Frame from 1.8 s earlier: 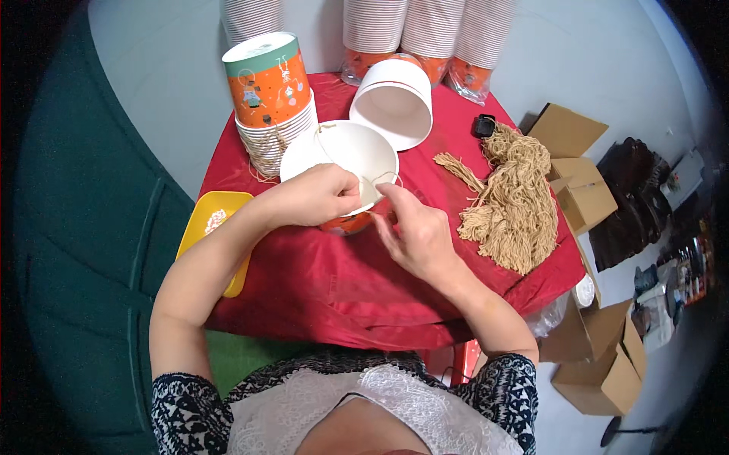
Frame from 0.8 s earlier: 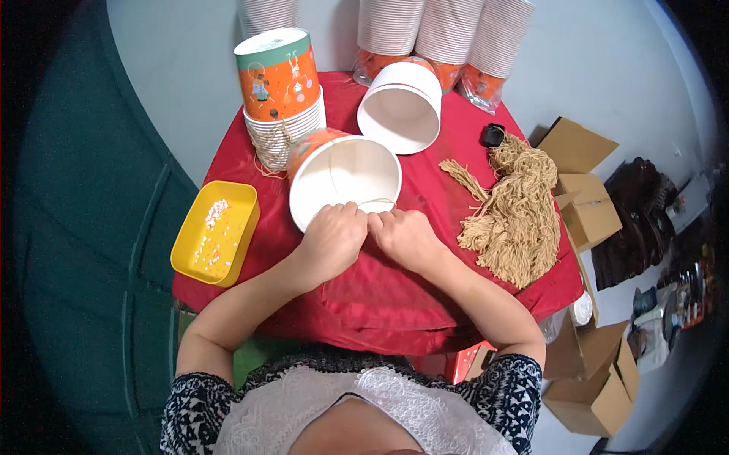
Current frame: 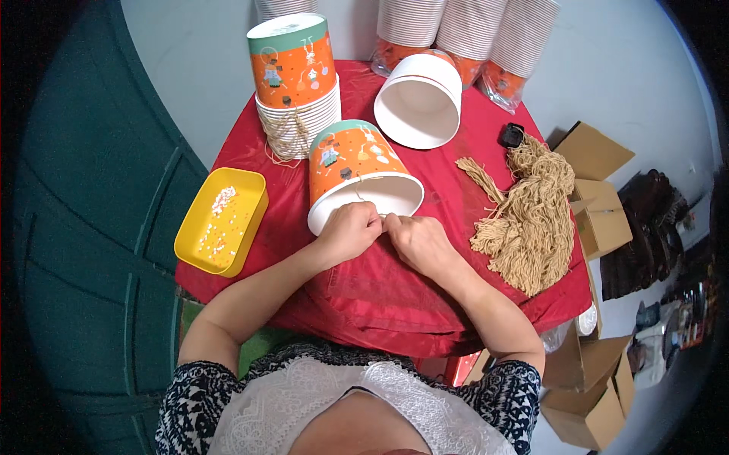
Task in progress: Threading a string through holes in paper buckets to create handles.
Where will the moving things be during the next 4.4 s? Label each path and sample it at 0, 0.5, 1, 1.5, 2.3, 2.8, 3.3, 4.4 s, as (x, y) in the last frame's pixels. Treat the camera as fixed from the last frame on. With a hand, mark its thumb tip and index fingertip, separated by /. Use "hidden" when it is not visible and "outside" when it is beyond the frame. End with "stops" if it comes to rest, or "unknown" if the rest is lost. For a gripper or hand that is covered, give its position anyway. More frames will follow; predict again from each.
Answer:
tan twine string: (361, 198) (390, 225) (358, 202) (368, 244) (369, 243) (368, 244) (368, 244) (362, 245)
right hand: (397, 231)/(397, 227) (418, 234)/(415, 221) (358, 242)/(342, 224) (396, 219)/(400, 214) (393, 223)/(395, 216) (387, 224)/(387, 214) (391, 219)/(391, 217) (388, 216)/(387, 214)

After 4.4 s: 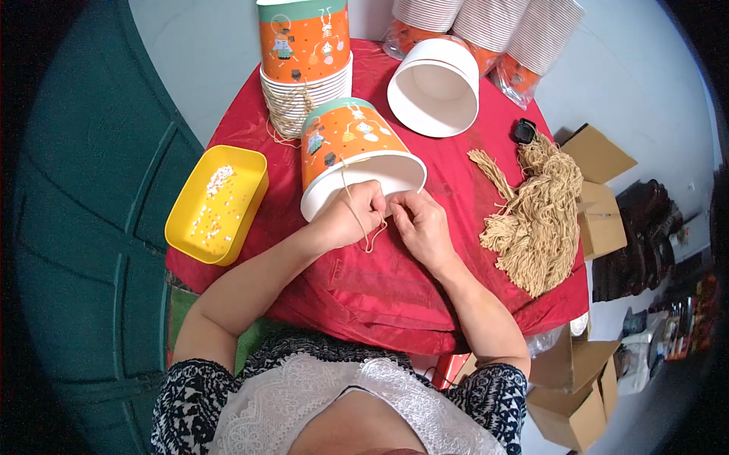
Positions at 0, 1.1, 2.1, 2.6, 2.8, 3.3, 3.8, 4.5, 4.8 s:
tan twine string: (366, 234) (362, 235) (364, 228) (373, 225) (373, 221) (373, 222) (374, 222) (380, 215) (379, 214)
left hand: (377, 213)/(376, 211) (379, 207)/(372, 203) (366, 202)/(364, 200) (382, 210)/(378, 214) stops
right hand: (396, 205)/(395, 203) (395, 206)/(392, 197) (395, 226)/(388, 215) (396, 228)/(392, 218) (397, 228)/(392, 218) (405, 214)/(405, 217) (391, 211)/(387, 192) (397, 227)/(398, 220) (399, 226)/(398, 219)

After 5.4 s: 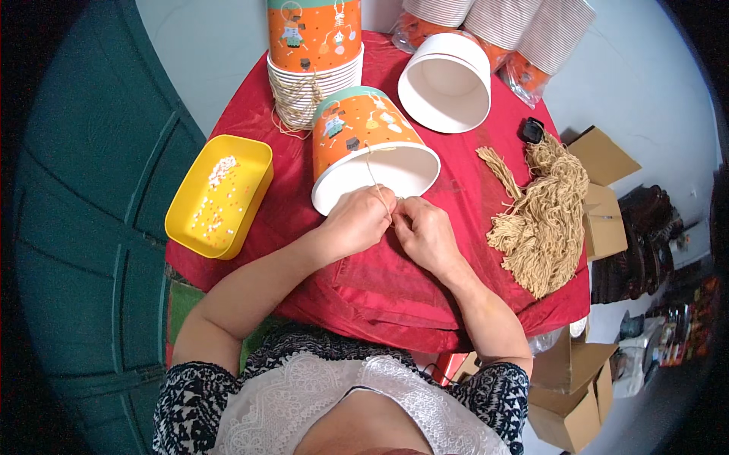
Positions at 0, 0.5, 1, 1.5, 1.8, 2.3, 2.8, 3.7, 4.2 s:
left hand: (384, 213)/(386, 209) (384, 203)/(380, 204) (393, 206)/(390, 207) (392, 205)/(388, 209) (390, 202)/(387, 203) (389, 198)/(389, 204) (380, 199)/(381, 197) (380, 206)/(375, 207) (379, 206)/(376, 207)
right hand: (399, 218)/(399, 214) (421, 199)/(435, 211) (403, 208)/(406, 198) (406, 208)/(406, 201) (398, 210)/(397, 202) (394, 210)/(398, 204) (395, 207)/(397, 205) (396, 212)/(398, 207) (394, 213)/(395, 207)

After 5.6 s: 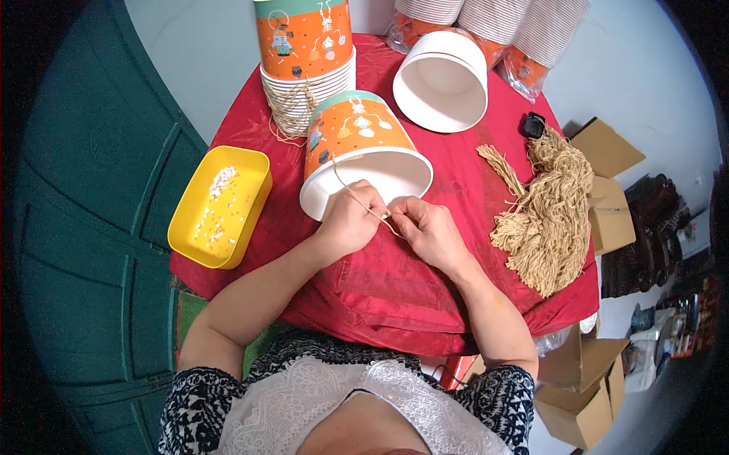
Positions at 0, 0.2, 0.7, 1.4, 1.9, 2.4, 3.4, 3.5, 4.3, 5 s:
orange Halloween paper bucket: (362, 151) (360, 151) (361, 151) (370, 150) (382, 153) (417, 136) (309, 209) (308, 217) (327, 256) (325, 265)
tan twine string: (374, 214) (371, 212) (373, 213) (375, 208) (393, 224) (450, 199) (395, 260) (400, 256) (357, 344) (400, 286)
left hand: (376, 207)/(374, 210) (375, 208)/(373, 210) (373, 207)/(369, 208) (378, 207)/(371, 203) (384, 212)/(381, 204) (259, 189)/(270, 169) (169, 197)/(214, 181) (165, 200)/(214, 187) (202, 203)/(248, 192) (192, 210)/(234, 222)
right hand: (396, 217)/(396, 214) (400, 219)/(396, 214) (405, 226)/(396, 216) (401, 227)/(399, 224) (429, 180)/(436, 193) (452, 191)/(436, 210) (436, 293)/(409, 302) (464, 302)/(440, 299) (362, 348)/(340, 348) (347, 364)/(360, 357)

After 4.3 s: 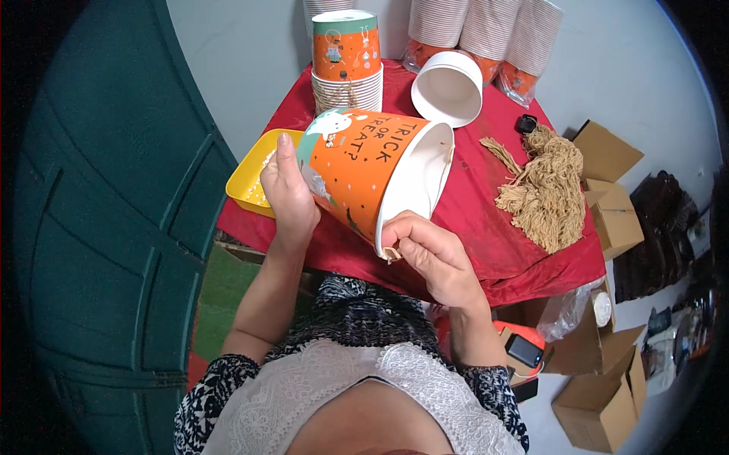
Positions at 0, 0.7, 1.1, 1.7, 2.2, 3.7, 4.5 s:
orange Halloween paper bucket: (374, 173) (373, 175) (379, 183) (379, 168) (368, 163) (392, 165) (403, 180)
tan twine string: (393, 253) (426, 190) (434, 199) (420, 217) (409, 230) (424, 233) (445, 213)
left hand: (278, 141)/(313, 140) (272, 142)/(303, 155) (280, 144)/(309, 155) (284, 137)/(308, 158) (279, 148)/(309, 144) (306, 142)/(330, 154) (351, 129)/(365, 152)
right hand: (399, 243)/(381, 247) (385, 266)/(396, 260) (381, 277)/(393, 270) (393, 254)/(404, 250) (411, 233)/(423, 233) (430, 233)/(442, 238) (423, 256)/(429, 248)

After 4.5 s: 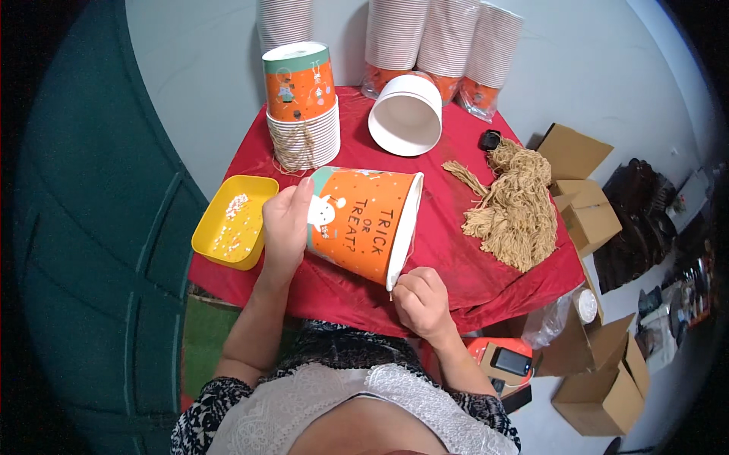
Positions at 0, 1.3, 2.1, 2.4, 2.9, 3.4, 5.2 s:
orange Halloween paper bucket: (362, 224) (371, 253) (269, 162) (216, 84) (234, 51) (274, 35) (296, 75)
tan twine string: (408, 253) (430, 254) (350, 201) (241, 155) (271, 83) (298, 69) (302, 117)
left hand: (304, 177)/(322, 199) (315, 248)/(304, 241) (219, 193)/(209, 187) (174, 86)/(169, 86) (204, 41)/(206, 38) (242, 22)/(244, 19) (283, 54)/(284, 50)
right hand: (392, 295)/(396, 288) (436, 252)/(437, 267) (429, 261)/(434, 235) (443, 267)/(439, 258) (438, 267)/(432, 263) (434, 269)/(428, 265) (431, 272)/(425, 270)

